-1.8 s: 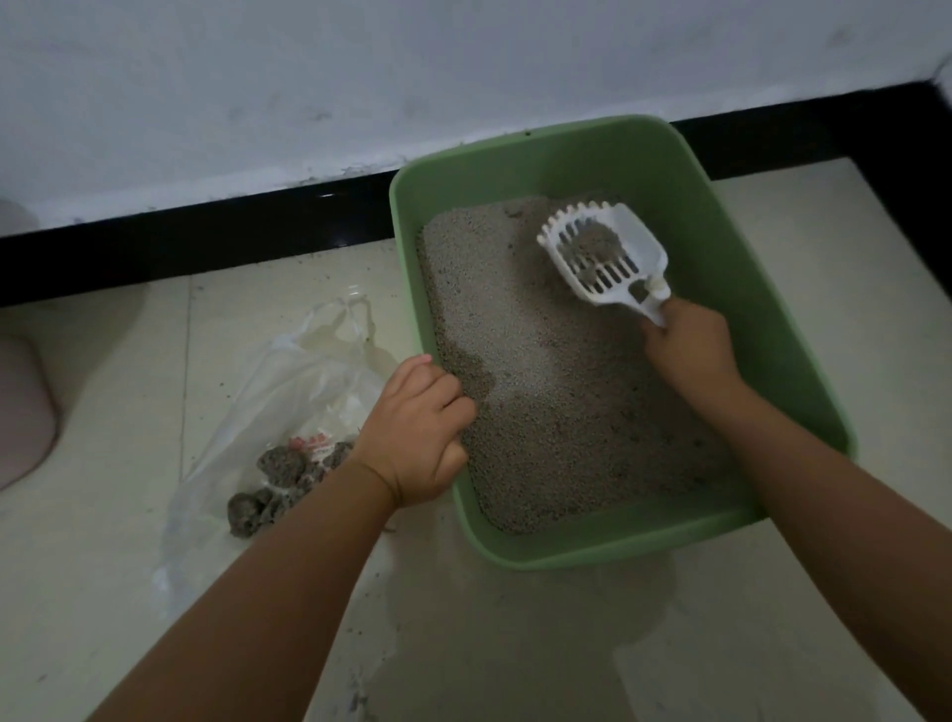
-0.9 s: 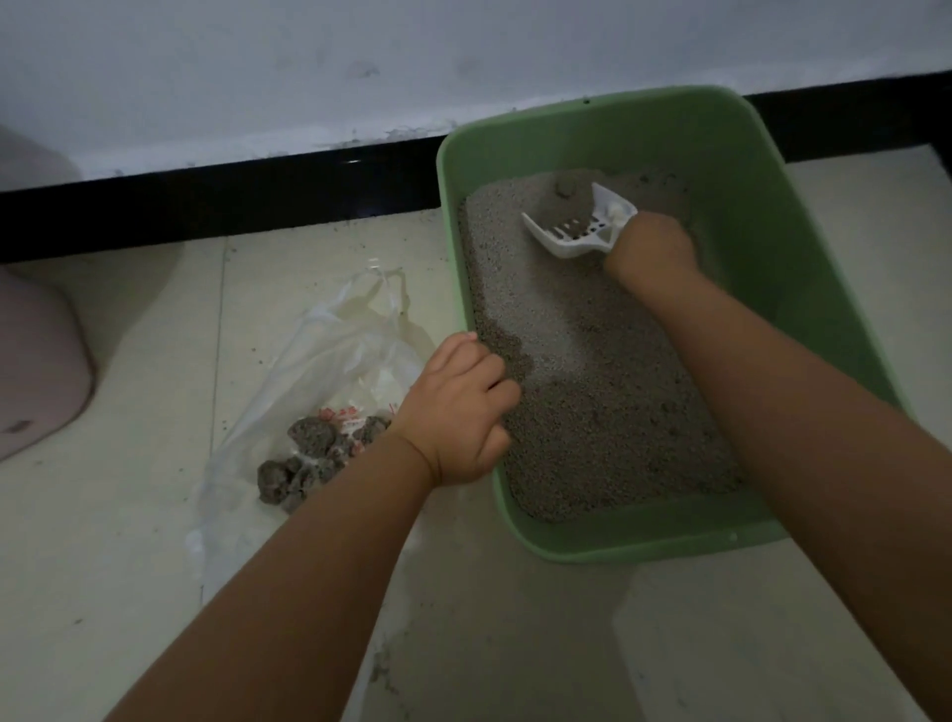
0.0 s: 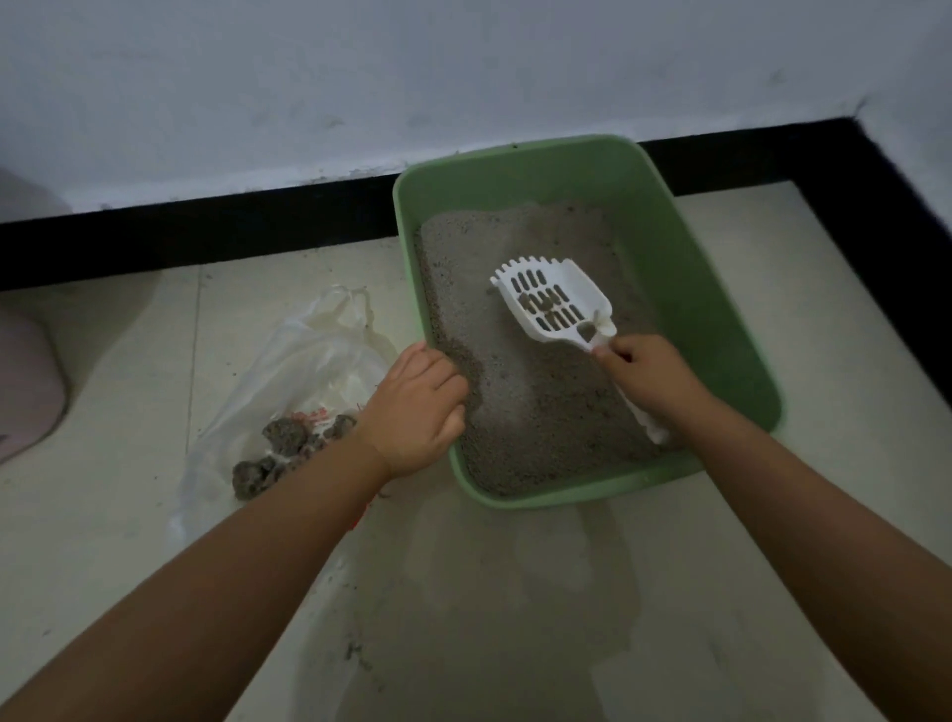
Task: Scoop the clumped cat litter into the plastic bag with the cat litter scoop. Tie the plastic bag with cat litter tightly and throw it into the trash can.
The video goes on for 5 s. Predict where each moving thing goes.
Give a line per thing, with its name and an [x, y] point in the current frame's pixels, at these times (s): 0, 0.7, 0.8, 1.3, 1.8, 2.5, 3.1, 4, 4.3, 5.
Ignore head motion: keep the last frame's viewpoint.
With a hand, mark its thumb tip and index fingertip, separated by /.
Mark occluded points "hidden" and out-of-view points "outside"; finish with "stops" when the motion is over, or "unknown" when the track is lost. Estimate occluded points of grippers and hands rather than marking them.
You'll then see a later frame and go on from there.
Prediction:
white slotted litter scoop: [565, 310] [256, 476] [253, 503] [257, 516] [383, 379] [448, 475] stops
clear plastic bag with red print: [283, 420] [307, 463] [302, 472] [296, 470] [302, 467] [313, 453] [274, 469] [179, 486] [53, 488] [251, 463]
left hand: [453, 399]/[444, 400] [200, 435]/[191, 455] [200, 437]/[191, 471] [198, 441]/[191, 470] [219, 460]/[198, 417] [267, 421]/[227, 359] [204, 536]/[206, 551] outside outside [140, 395]/[104, 356]
right hand: [594, 340]/[612, 381] [418, 450]/[404, 422] [411, 464]/[393, 435] [413, 469]/[423, 476] [509, 395]/[505, 392] [375, 352]/[391, 346] [317, 403]/[325, 415] [204, 219]/[213, 213] [201, 77]/[53, 171] [264, 380]/[264, 294]

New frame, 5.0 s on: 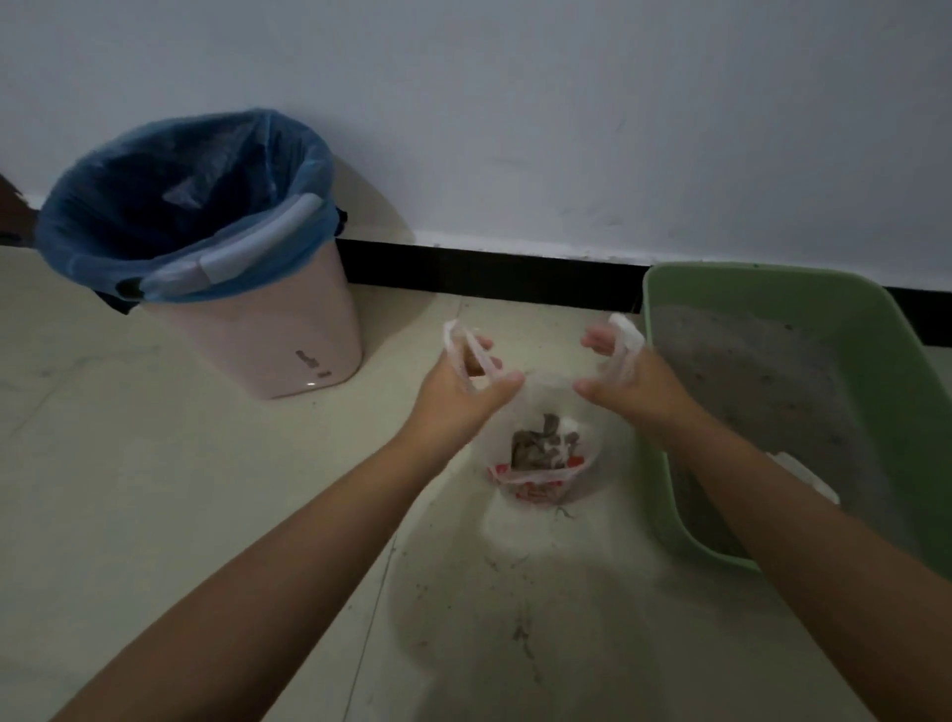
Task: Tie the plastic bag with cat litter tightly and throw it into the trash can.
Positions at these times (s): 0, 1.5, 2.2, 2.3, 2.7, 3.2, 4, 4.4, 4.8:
clear plastic bag with red print: [541, 441] [543, 438] [552, 448] [554, 450] [544, 448] [535, 455] [522, 463] [532, 449] [531, 448]
left hand: [523, 369]/[501, 340] [535, 413]/[513, 344] [520, 375]/[518, 394] [509, 378]/[511, 386] [490, 374]/[499, 376] [504, 358]/[528, 383] [507, 378]/[509, 416] [521, 403]/[517, 404] [497, 385]/[516, 377]
right hand: [570, 386]/[578, 329] [557, 457]/[552, 372] [642, 357]/[637, 379] [635, 362]/[637, 374] [606, 366]/[595, 380] [546, 440]/[540, 448] [544, 447]/[528, 457] [570, 436]/[565, 444] [556, 438]/[543, 442]

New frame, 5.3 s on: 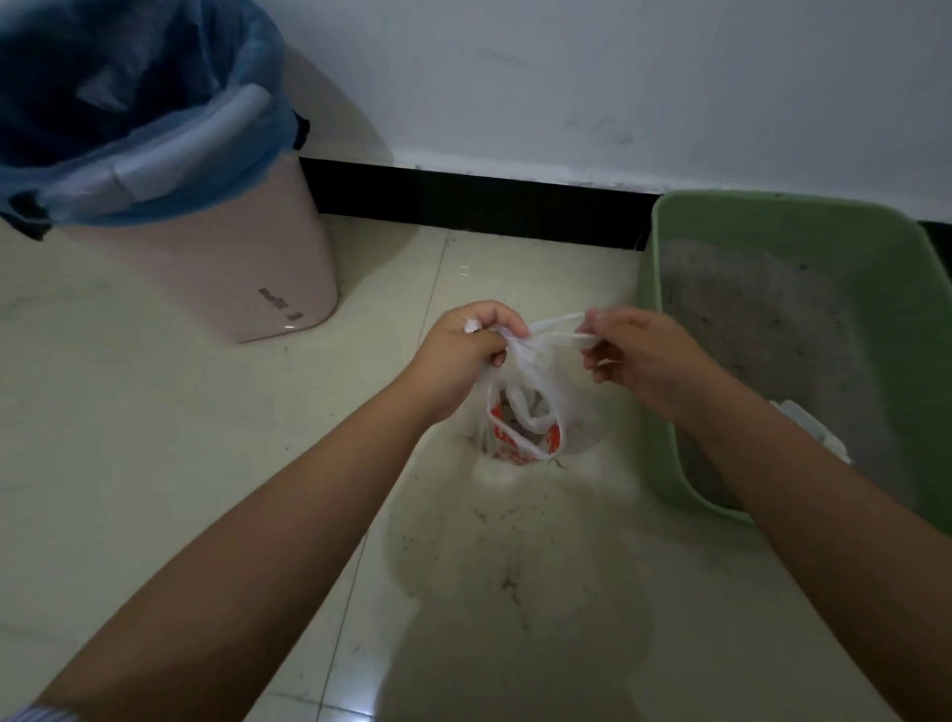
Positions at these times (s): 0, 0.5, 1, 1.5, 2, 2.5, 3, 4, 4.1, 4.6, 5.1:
clear plastic bag with red print: [524, 409] [520, 412] [511, 430] [527, 432] [562, 462] [541, 448] [535, 441] [531, 440] [535, 442] [550, 437] [545, 441]
left hand: [492, 346]/[522, 344] [453, 326]/[431, 333] [439, 441]/[422, 456] [460, 386]/[479, 386] [565, 433]/[554, 456] [548, 384]/[549, 423] [525, 399]/[539, 406] [499, 397]/[518, 392] [506, 403]/[529, 391] [528, 410]/[545, 389] [500, 377]/[517, 401]
right hand: [580, 310]/[577, 337] [621, 272]/[655, 342] [566, 411]/[603, 423] [583, 436]/[590, 456] [632, 387]/[628, 407] [580, 427]/[577, 427] [578, 438]/[592, 473] [543, 421]/[549, 441] [551, 424]/[568, 455] [558, 435]/[578, 460] [533, 401]/[522, 401]

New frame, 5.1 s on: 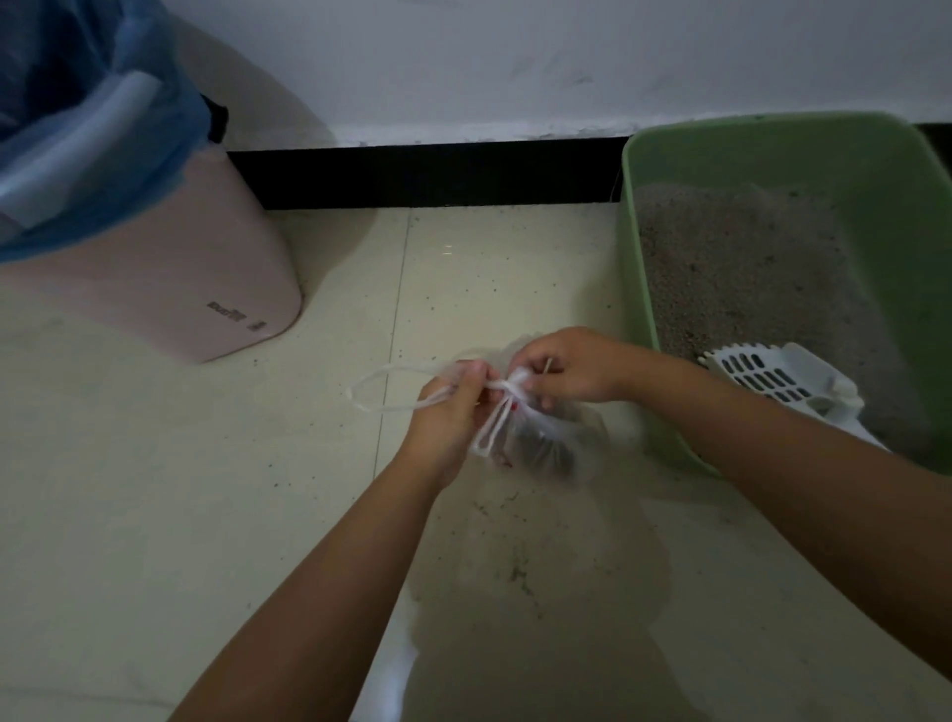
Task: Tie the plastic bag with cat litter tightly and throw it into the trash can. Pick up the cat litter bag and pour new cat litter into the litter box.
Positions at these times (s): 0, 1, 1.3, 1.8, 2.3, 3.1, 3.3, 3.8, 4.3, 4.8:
clear plastic bag with red print: [533, 426] [513, 440] [518, 424] [255, 117] outside hidden hidden hidden hidden hidden
left hand: [476, 364]/[496, 387] [492, 452]/[486, 415] [498, 391]/[494, 404] outside outside outside outside unknown
right hand: [514, 385]/[504, 386] [523, 480]/[545, 460] [539, 419]/[557, 434] outside/[284, 44] outside outside outside unknown

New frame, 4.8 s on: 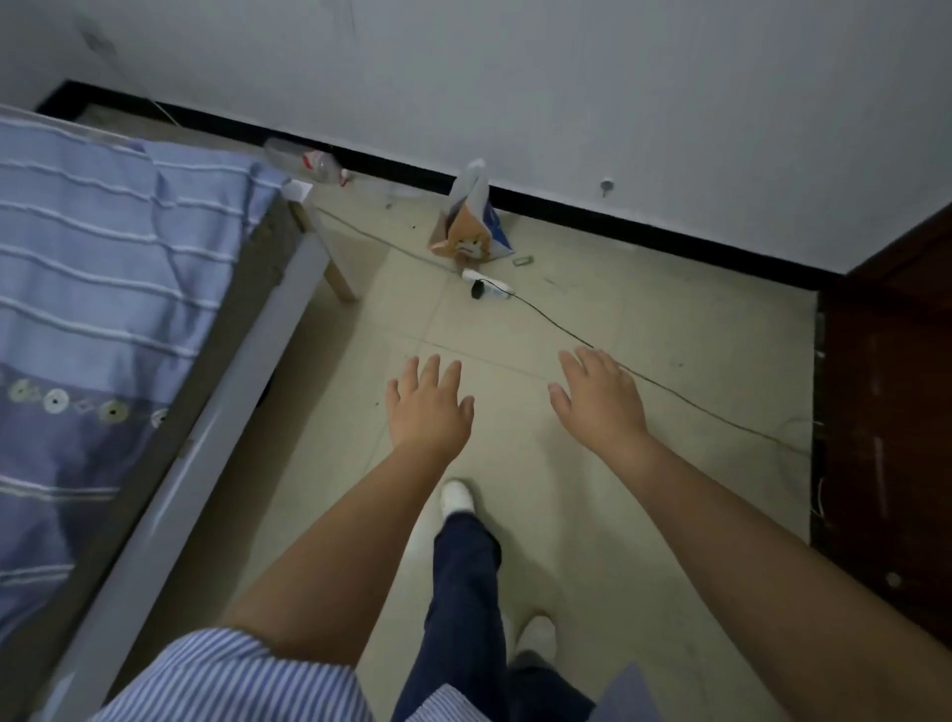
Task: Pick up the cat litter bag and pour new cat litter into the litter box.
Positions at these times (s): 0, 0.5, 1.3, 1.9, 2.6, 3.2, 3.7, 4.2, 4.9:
blue, white and orange cat litter bag: [470, 226] [470, 226] [469, 233] [466, 241] [474, 222] [468, 245] [473, 236] [500, 233] [525, 419]
left hand: [468, 388]/[452, 351] [415, 165]/[409, 153] [437, 196]/[445, 194] [432, 197]/[428, 206] [443, 161]/[446, 162] [449, 190]/[443, 196] [442, 171]/[438, 176] [486, 148]/[481, 155] [550, 326]/[550, 334]
right hand: [553, 380]/[563, 342] [496, 166]/[503, 155] [462, 200]/[459, 189] [482, 225]/[475, 214] [500, 172]/[502, 167] [481, 209]/[483, 206] [506, 198]/[507, 198] [508, 213]/[517, 192] [518, 418]/[502, 427]

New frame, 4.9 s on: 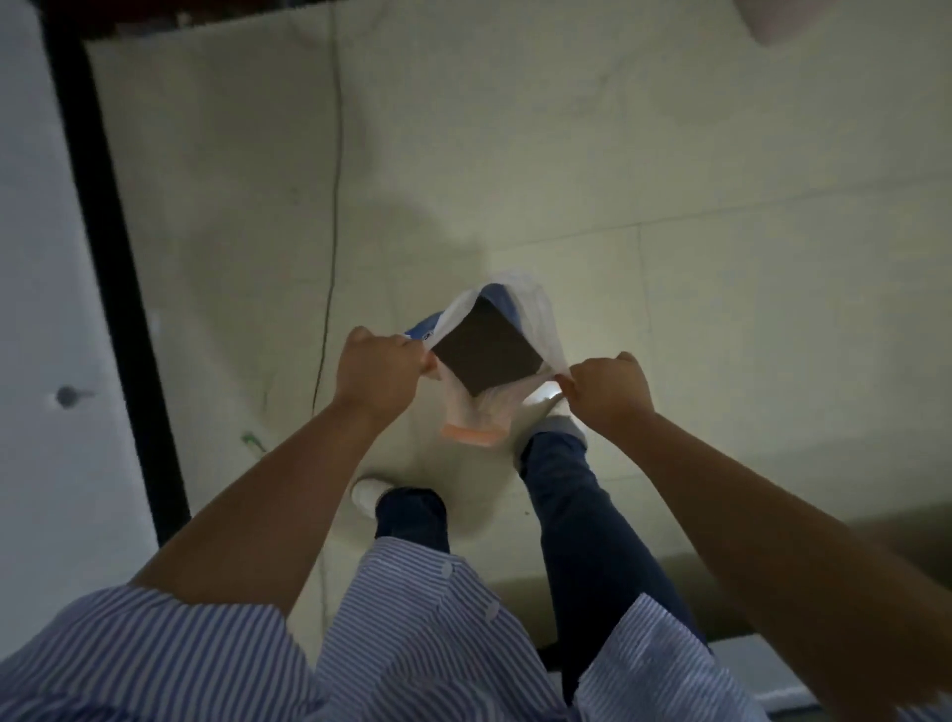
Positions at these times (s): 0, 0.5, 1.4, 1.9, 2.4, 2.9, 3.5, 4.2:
blue, white and orange cat litter bag: [488, 351] outside outside outside outside outside outside outside
left hand: [391, 391]/[411, 385] [827, 157]/[871, 154] outside outside outside outside outside outside
right hand: [559, 370]/[570, 384] outside outside outside outside outside outside outside

